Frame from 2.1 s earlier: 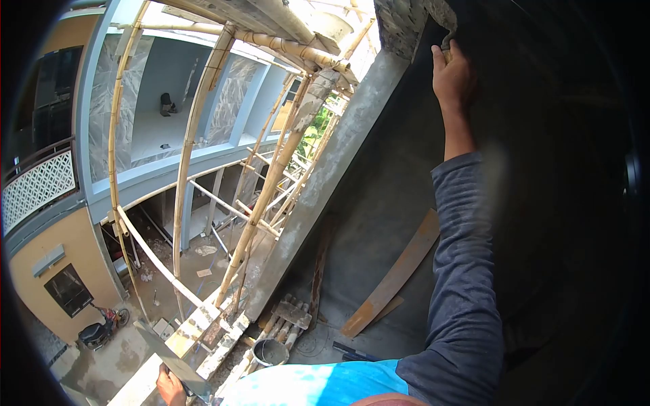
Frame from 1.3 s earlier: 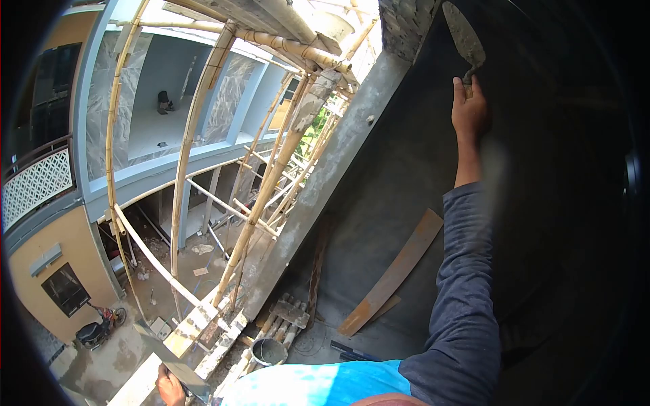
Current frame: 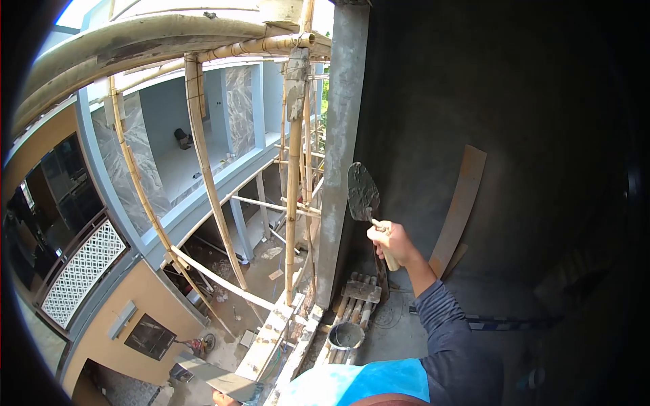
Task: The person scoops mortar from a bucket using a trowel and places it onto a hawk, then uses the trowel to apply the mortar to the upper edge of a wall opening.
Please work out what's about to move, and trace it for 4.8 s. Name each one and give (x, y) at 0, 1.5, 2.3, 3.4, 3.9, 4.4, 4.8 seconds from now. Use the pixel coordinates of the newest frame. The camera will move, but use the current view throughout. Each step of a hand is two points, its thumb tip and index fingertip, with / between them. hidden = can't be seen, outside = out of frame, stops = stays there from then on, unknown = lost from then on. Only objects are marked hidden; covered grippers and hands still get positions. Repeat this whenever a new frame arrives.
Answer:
pointed trowel with wooden handle: (364, 197) (380, 351) (345, 346) (349, 339) (340, 338) (343, 344) (350, 344)
flat rectangular metal hawk: (216, 377) (241, 390) outside stops
left hand: (228, 381)/(226, 378) (248, 394)/(251, 393) outside outside outside outside outside
right hand: (369, 232)/(372, 234) (385, 361)/(387, 360) (348, 345)/(350, 347) (359, 336)/(358, 335) (343, 343)/(345, 341) (347, 339)/(348, 341) (351, 342)/(353, 344)

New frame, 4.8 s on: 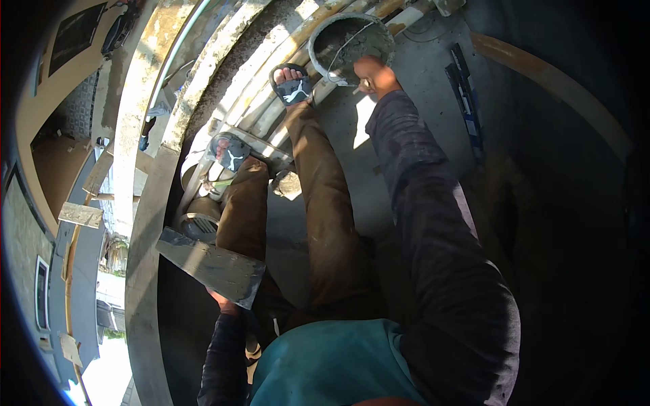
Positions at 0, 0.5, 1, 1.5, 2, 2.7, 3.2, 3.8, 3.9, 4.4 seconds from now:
pointed trowel with wooden handle: (350, 73) (360, 71) (356, 53) (354, 67) (357, 60) (351, 45) (355, 62) (362, 73) (349, 67) (353, 69)
right hand: (355, 70)/(357, 74) (380, 69)/(379, 73) (357, 48)/(356, 52) (363, 63)/(360, 69) (374, 82)/(373, 70) (362, 57)/(358, 40) (370, 66)/(372, 74) (381, 69)/(382, 72) (361, 63)/(362, 68) (369, 62)/(366, 69)

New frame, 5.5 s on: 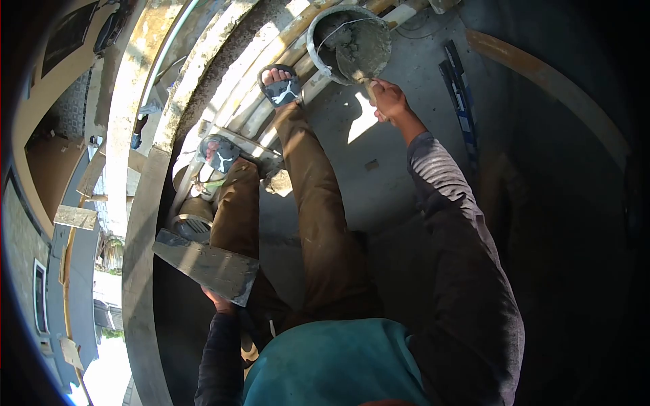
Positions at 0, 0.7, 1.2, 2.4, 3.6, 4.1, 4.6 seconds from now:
pointed trowel with wooden handle: (351, 64) (362, 65) (349, 68) (339, 56) (361, 34) (370, 36) (354, 31)
right hand: (374, 81)/(372, 80) (378, 77)/(383, 73) (371, 64)/(370, 55) (354, 71)/(355, 66) (371, 48)/(368, 55) (390, 38)/(382, 43) (362, 36)/(365, 42)

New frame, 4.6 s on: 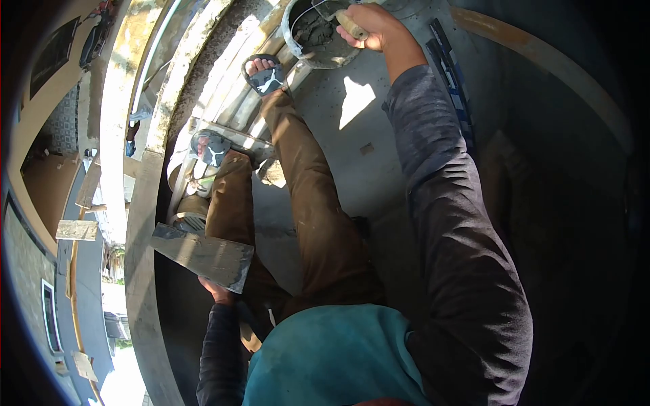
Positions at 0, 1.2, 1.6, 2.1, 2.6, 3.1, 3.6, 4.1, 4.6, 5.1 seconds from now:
pointed trowel with wooden handle: (330, 12) (341, 32) (316, 35) (343, 30) (340, 36) (318, 31) (320, 37) (297, 42) (309, 58) (313, 61)
right hand: (339, 16)/(342, 21) (353, 46)/(357, 44) (338, 63)/(339, 51) (354, 56)/(353, 47) (349, 51)/(352, 44) (332, 57)/(340, 42) (335, 58)/(342, 57) (317, 53)/(324, 55) (331, 62)/(336, 51) (330, 80)/(333, 64)

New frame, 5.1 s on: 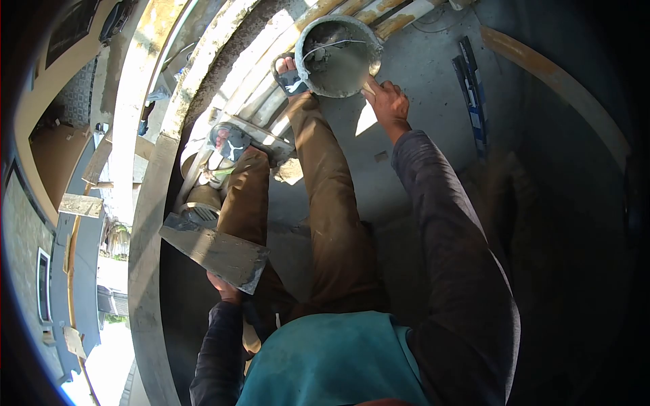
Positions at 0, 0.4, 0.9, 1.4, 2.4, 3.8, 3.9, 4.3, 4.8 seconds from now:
pointed trowel with wooden handle: (347, 69) (329, 54) (340, 58) (336, 69) (357, 349) outside outside outside hidden
flat rectangular metal hawk: (215, 252) (217, 253) (217, 255) (211, 253) (179, 231) outside outside outside hidden
left hand: (214, 256)/(221, 250) (211, 259)/(220, 250) (211, 261)/(220, 251) (204, 258)/(213, 249) (211, 251)/(219, 216) outside outside outside unknown
right hand: (363, 91)/(367, 75) (344, 82)/(351, 75) (352, 85)/(361, 75) (355, 91)/(362, 81) (393, 348)/(419, 355) unknown

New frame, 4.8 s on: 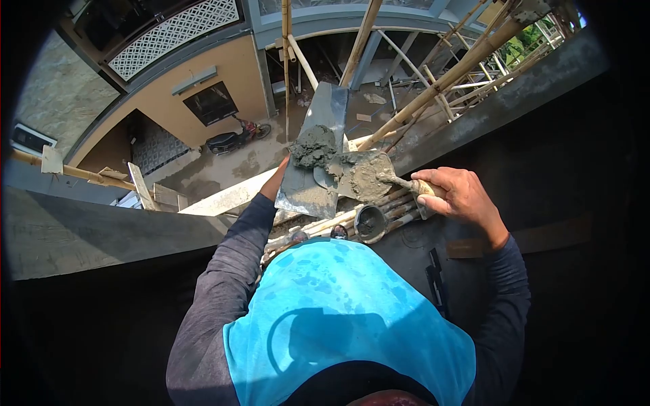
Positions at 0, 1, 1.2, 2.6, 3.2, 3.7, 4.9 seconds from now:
pointed trowel with wooden handle: (361, 176) (485, 105) (473, 121) hidden outside (318, 163) (345, 144)
flat rectangular metal hawk: hidden hidden hidden (275, 139) (293, 130) (288, 126) hidden
right hand: (423, 198)/(418, 173) (574, 185)/(571, 138) (581, 190)/(572, 132) unknown

